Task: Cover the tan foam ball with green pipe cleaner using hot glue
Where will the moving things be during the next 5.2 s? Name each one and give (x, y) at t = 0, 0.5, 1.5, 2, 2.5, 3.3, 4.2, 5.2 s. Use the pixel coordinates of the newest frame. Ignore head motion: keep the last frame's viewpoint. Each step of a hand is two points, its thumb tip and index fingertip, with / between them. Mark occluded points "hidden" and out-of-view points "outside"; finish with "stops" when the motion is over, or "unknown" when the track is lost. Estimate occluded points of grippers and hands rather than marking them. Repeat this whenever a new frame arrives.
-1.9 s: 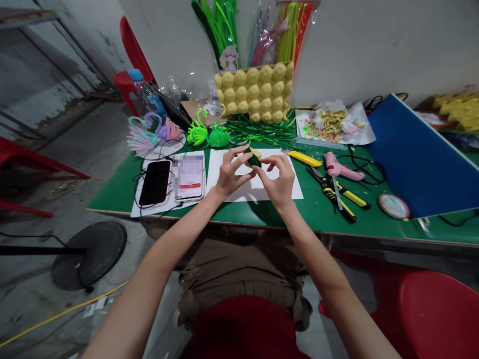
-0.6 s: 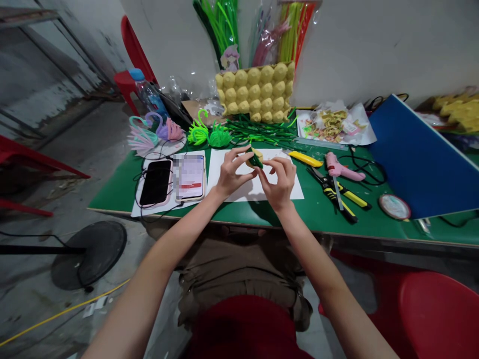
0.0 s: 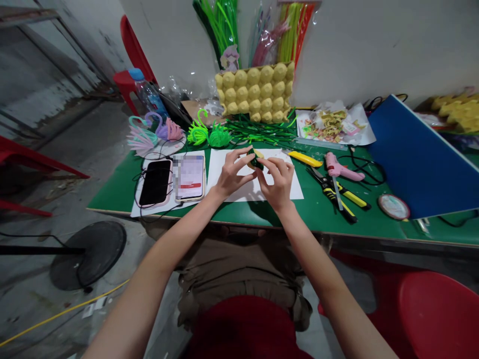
left hand: (257, 175)/(256, 157) (257, 173)/(255, 158) (258, 171)/(251, 155) (260, 177)/(252, 160) (259, 180)/(257, 170) (259, 178)/(254, 162) (259, 173)/(250, 157) (261, 176)/(260, 162)

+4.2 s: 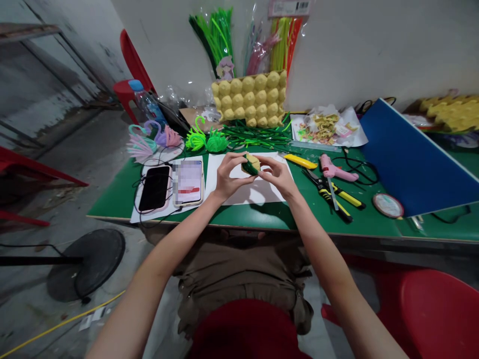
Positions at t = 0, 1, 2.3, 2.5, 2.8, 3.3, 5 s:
tan ball partly wrapped in green: (251, 165) (258, 165) (255, 164) (255, 165) (249, 159) (236, 157) (247, 168)
left hand: (256, 177)/(247, 161) (257, 179)/(256, 166) (249, 161)/(256, 157) (251, 163)/(258, 163) (246, 158)/(249, 159) (237, 154)/(235, 156) (251, 166)/(249, 167)
right hand: (254, 173)/(250, 159) (251, 174)/(256, 157) (254, 175)/(255, 153) (254, 176)/(255, 153) (261, 167)/(260, 152) (254, 128)/(251, 126) (239, 133)/(238, 133)

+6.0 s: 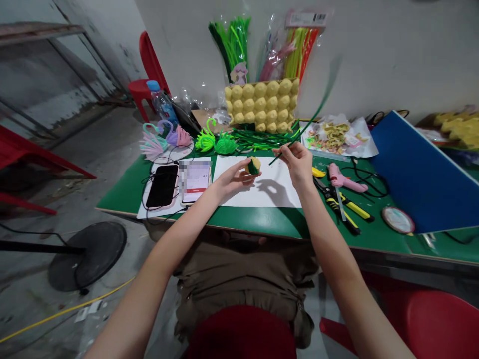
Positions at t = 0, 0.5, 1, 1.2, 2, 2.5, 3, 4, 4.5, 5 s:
tan ball partly wrapped in green: (254, 166) (258, 175) (259, 176) (259, 176) (261, 177) (261, 176) (265, 171) stops
dark green pipe cleaner: (312, 120) (310, 97) (307, 96) (294, 94) (284, 97) (273, 106) (299, 102) (307, 105) (313, 106) (309, 105)
left hand: (252, 159)/(253, 164) (261, 167)/(261, 171) (262, 168)/(262, 174) (262, 169)/(262, 174) (265, 173)/(260, 173) (265, 167)/(264, 174) (264, 175)/(265, 173) (264, 176)/(260, 169) stops
right hand: (280, 146)/(283, 152) (267, 154)/(271, 157) (263, 156)/(269, 159) (261, 159)/(267, 159) (258, 163)/(263, 161) (261, 164)/(262, 162) (267, 159)/(269, 159) (265, 161)/(269, 162) stops

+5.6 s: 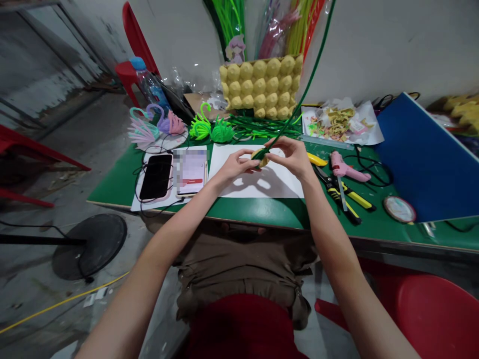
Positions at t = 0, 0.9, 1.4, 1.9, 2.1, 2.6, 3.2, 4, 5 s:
dark green pipe cleaner: (311, 80) (306, 78) (281, 79) (270, 88) (254, 98) (238, 122) (224, 119) (226, 118) (238, 99)
left hand: (263, 163)/(258, 155) (264, 168)/(258, 153) (264, 167)/(258, 150) (264, 167)/(257, 150) (264, 166)/(256, 150) (262, 167)/(255, 151) (263, 168)/(255, 150) (262, 167)/(255, 150) (259, 165)/(248, 150)
right hand: (263, 158)/(267, 150) (266, 155)/(270, 152) (266, 152)/(272, 148) (266, 152)/(269, 152) (266, 152)/(269, 152) (265, 153)/(265, 154) (264, 154)/(263, 156) (264, 154)/(264, 155) (259, 158)/(257, 161)

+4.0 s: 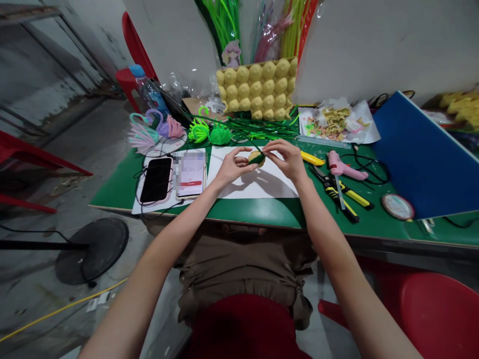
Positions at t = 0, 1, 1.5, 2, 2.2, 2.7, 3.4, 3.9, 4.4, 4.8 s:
tan ball partly wrapped in green: (256, 159) (250, 157) (250, 159) (248, 155) (247, 155) (252, 155) stops
dark green pipe cleaner: (223, 122) (234, 103) (238, 82) (265, 207) (255, 209) (248, 215) (254, 218) (258, 211) (258, 210) (260, 216)
pink hot glue gun: (341, 168) (341, 168) (341, 168) (341, 168) (341, 168) (338, 165) (357, 155) (300, 155) (295, 161) (292, 164)
left hand: (259, 168)/(252, 152) (257, 166)/(246, 151) (256, 169)/(247, 151) (255, 164)/(243, 148) (253, 164)/(241, 146) (256, 168)/(248, 141) (255, 167)/(248, 142) (254, 165)/(245, 143) stops
right hand: (261, 155)/(261, 156) (257, 159)/(254, 162) (252, 160)/(254, 160) (253, 163)/(252, 166) (254, 165)/(251, 167) (346, 173)/(338, 165) (346, 164)/(349, 162) (300, 166)/(289, 172) unknown

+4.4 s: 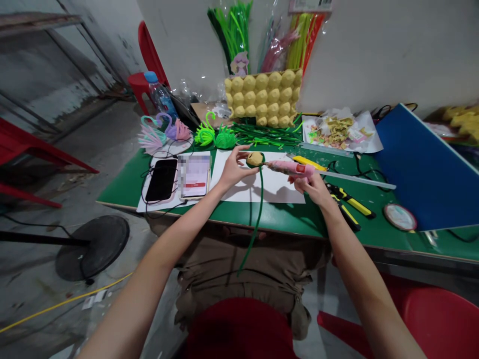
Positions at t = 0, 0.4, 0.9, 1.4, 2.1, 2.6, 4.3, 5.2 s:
dark green pipe cleaner: (260, 213) (262, 220) (260, 215) (256, 214) (254, 217) (249, 213) (248, 218) (260, 218)
pink hot glue gun: (299, 167) (295, 170) (296, 168) (298, 166) (301, 165) (303, 165) hidden (343, 180)

